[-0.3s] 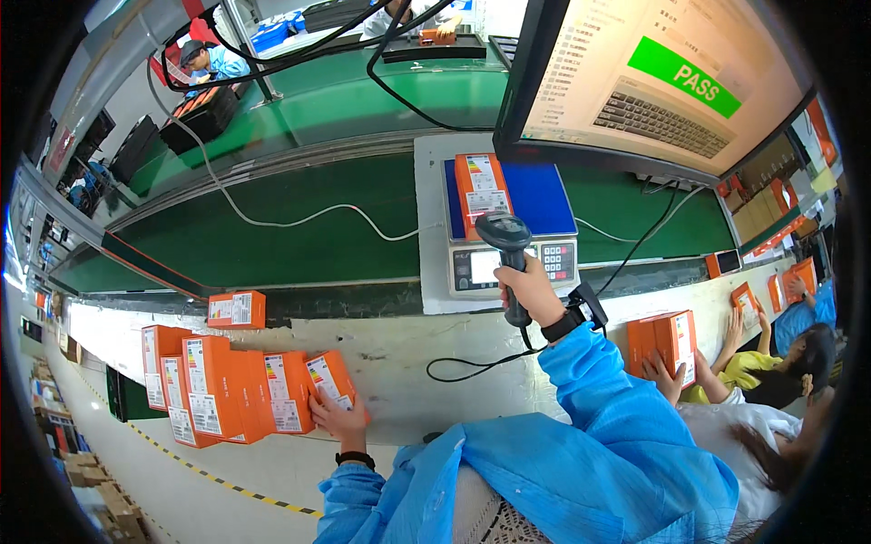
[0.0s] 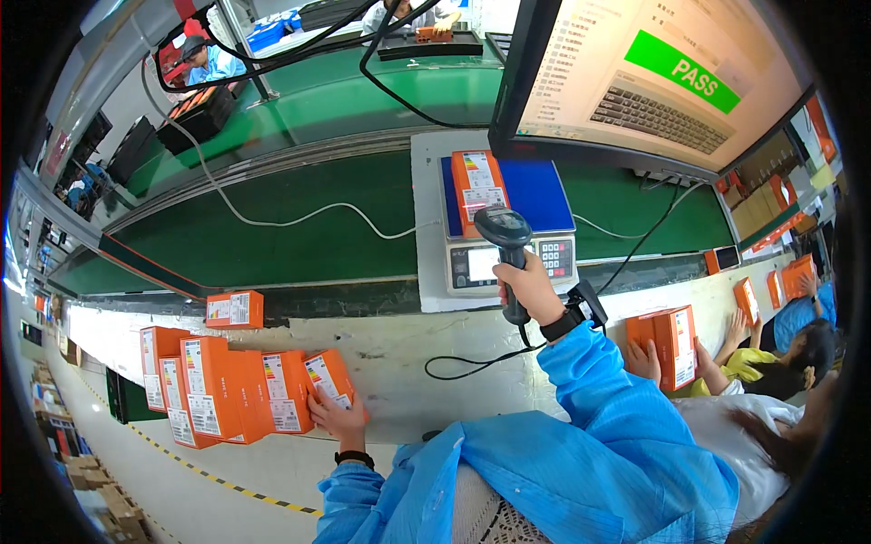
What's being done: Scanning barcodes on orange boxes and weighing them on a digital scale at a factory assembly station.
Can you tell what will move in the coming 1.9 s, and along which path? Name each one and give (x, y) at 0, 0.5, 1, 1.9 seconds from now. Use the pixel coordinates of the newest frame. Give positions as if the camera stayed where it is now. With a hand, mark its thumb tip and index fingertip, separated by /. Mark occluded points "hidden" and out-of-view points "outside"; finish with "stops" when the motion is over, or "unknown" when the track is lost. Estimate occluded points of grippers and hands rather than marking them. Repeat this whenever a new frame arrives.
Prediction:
dark gray handheld barcode scanner: (508, 246) (504, 249) (500, 257) (479, 279)
right hand: (496, 268)/(501, 268) (494, 275)/(496, 268) (491, 283)/(492, 275) (476, 306)/(481, 290)

